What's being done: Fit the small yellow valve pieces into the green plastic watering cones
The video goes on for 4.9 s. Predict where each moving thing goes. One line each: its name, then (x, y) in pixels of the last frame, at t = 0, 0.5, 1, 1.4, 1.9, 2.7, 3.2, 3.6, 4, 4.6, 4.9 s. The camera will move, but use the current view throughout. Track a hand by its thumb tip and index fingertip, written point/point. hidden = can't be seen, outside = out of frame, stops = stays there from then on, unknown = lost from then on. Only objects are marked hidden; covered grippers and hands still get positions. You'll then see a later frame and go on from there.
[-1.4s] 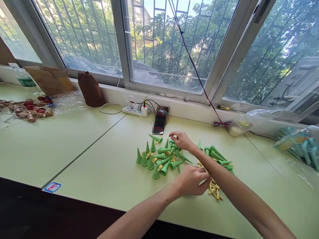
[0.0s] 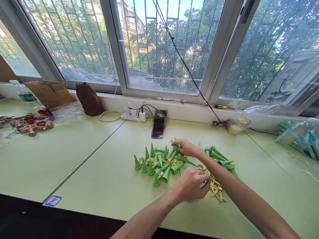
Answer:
green plastic watering cone: hidden hidden hidden hidden hidden hidden (201, 146) (195, 154) (184, 149) (179, 143) (177, 144)
left hand: (206, 182)/(204, 187) (207, 181)/(204, 187) (206, 180)/(203, 187) (207, 181)/(204, 186) (207, 181)/(204, 186) (205, 180)/(203, 186) (197, 163)/(199, 158) (192, 159)/(196, 155) (189, 151)/(187, 152) (187, 146)/(184, 147) (184, 147)/(183, 147)
right hand: (176, 147)/(171, 147) (185, 149)/(176, 149) (172, 138)/(170, 136) (173, 142)/(172, 143) (179, 149)/(178, 150) (177, 146)/(177, 150) (202, 148)/(201, 148) (197, 156)/(195, 155) (203, 150)/(200, 146) (197, 152)/(193, 152) (195, 155)/(192, 154)

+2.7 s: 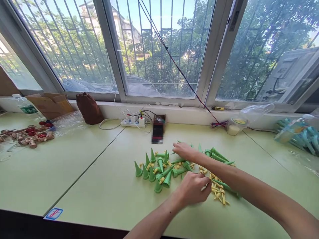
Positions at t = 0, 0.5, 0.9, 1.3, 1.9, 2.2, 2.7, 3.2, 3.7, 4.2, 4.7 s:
green plastic watering cone: hidden (201, 149) (196, 157) (184, 152) (179, 147) (177, 148) (187, 151) (212, 176) (213, 178) (214, 182) (217, 183)
left hand: (207, 184)/(206, 189) (198, 166)/(199, 161) (193, 162)/(197, 158) (189, 155)/(188, 156) (187, 150)/(185, 150) (184, 150)/(183, 151) (194, 156)/(192, 156) (213, 180)/(213, 180) (214, 182)/(214, 181) (215, 185)/(215, 186) (216, 186)/(216, 188)
right hand: (178, 150)/(178, 154) (202, 150)/(201, 150) (197, 159)/(195, 158) (203, 153)/(200, 149) (198, 155)/(194, 155) (195, 158)/(193, 157) (190, 170)/(195, 170) (196, 168)/(200, 171) (192, 160)/(197, 165) (189, 154)/(190, 156) (178, 150)/(178, 150)

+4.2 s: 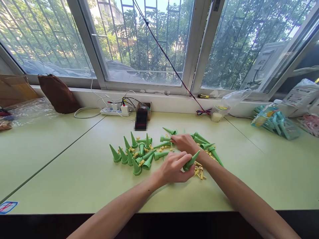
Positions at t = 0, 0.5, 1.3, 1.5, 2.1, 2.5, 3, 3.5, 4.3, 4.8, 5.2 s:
green plastic watering cone: (191, 161) (193, 162) (188, 152) (179, 140) (177, 136) (176, 135) (175, 135) (176, 136) (177, 138) stops
small yellow valve piece: hidden hidden hidden hidden hidden (184, 150) (186, 140) (183, 142) (183, 143) stops
left hand: (192, 163)/(192, 164) (193, 164)/(193, 166) (189, 155)/(189, 154) (181, 143)/(181, 143) (181, 142)/(180, 144) (181, 141)/(179, 144) (181, 139)/(180, 142) (182, 139)/(182, 142) (184, 142)/(181, 144) (184, 143)/(179, 145) (183, 144)/(179, 146)
right hand: (172, 140)/(173, 142) (162, 137)/(161, 137) (180, 138)/(178, 138) (191, 138)/(189, 137) (188, 154)/(186, 152) (186, 152)/(185, 152) (188, 141)/(186, 142) (187, 142)/(186, 143) (185, 143)/(186, 145) (184, 144)/(183, 142) (183, 144)/(183, 149)

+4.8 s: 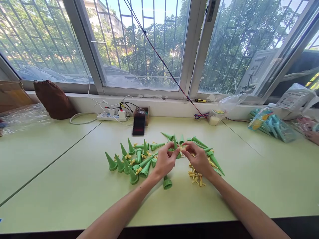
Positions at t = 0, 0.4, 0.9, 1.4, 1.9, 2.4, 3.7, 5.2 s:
green plastic watering cone: (175, 145) (176, 145) (177, 146) (175, 145) (179, 151) (178, 149) (180, 151) (181, 150)
left hand: (182, 149)/(178, 151) (182, 150)/(177, 152) (182, 151)/(179, 152) (181, 149)/(178, 150) (182, 154)/(184, 152) (180, 151)/(183, 147) (183, 155)/(180, 144) (188, 155)/(182, 165)
right hand: (182, 150)/(182, 148) (182, 150)/(181, 155) (183, 150)/(187, 160) (182, 151)/(182, 153) (184, 148)/(189, 159) (184, 149)/(186, 157) (186, 148)/(189, 157) (187, 148)/(192, 157)

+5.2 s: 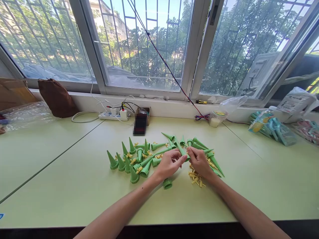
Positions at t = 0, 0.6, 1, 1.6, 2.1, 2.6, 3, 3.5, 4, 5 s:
green plastic watering cone: (182, 151) (184, 153) (188, 155) (183, 154) (184, 154) (188, 149) (185, 155) (183, 153) (182, 151) (185, 149)
left hand: (188, 156)/(182, 165) (181, 156)/(189, 150) (184, 149)/(180, 156) (183, 156)/(184, 151) (182, 157)/(184, 158) (181, 152)/(182, 149) (180, 150)/(181, 167) (185, 152)/(179, 168) (187, 158)/(181, 165) (186, 158)/(186, 162)

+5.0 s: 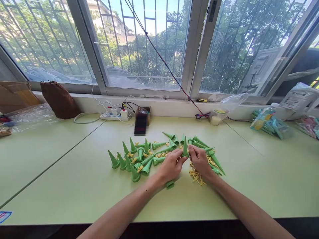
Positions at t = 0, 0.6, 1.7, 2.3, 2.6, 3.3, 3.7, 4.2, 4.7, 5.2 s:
green plastic watering cone: (185, 148) (185, 148) (186, 151) (184, 149) (184, 147) (183, 147) (183, 147) (182, 146) (181, 145) (178, 144)
left hand: (187, 157)/(187, 161) (188, 158)/(183, 163) (187, 159)/(183, 165) (190, 156)/(186, 165) (188, 153)/(189, 160) (186, 151)/(186, 160) (185, 152)/(186, 160) (185, 150)/(183, 154) (185, 149)/(181, 155) (183, 147)/(178, 153)
right hand: (189, 146)/(192, 156) (188, 147)/(193, 157) (189, 148)/(193, 157) (188, 148)/(192, 159) (188, 148)/(191, 158) (183, 155)/(190, 162) (182, 155)/(189, 163) (182, 154)/(188, 161) (180, 153)/(187, 160) (187, 145)/(188, 156)

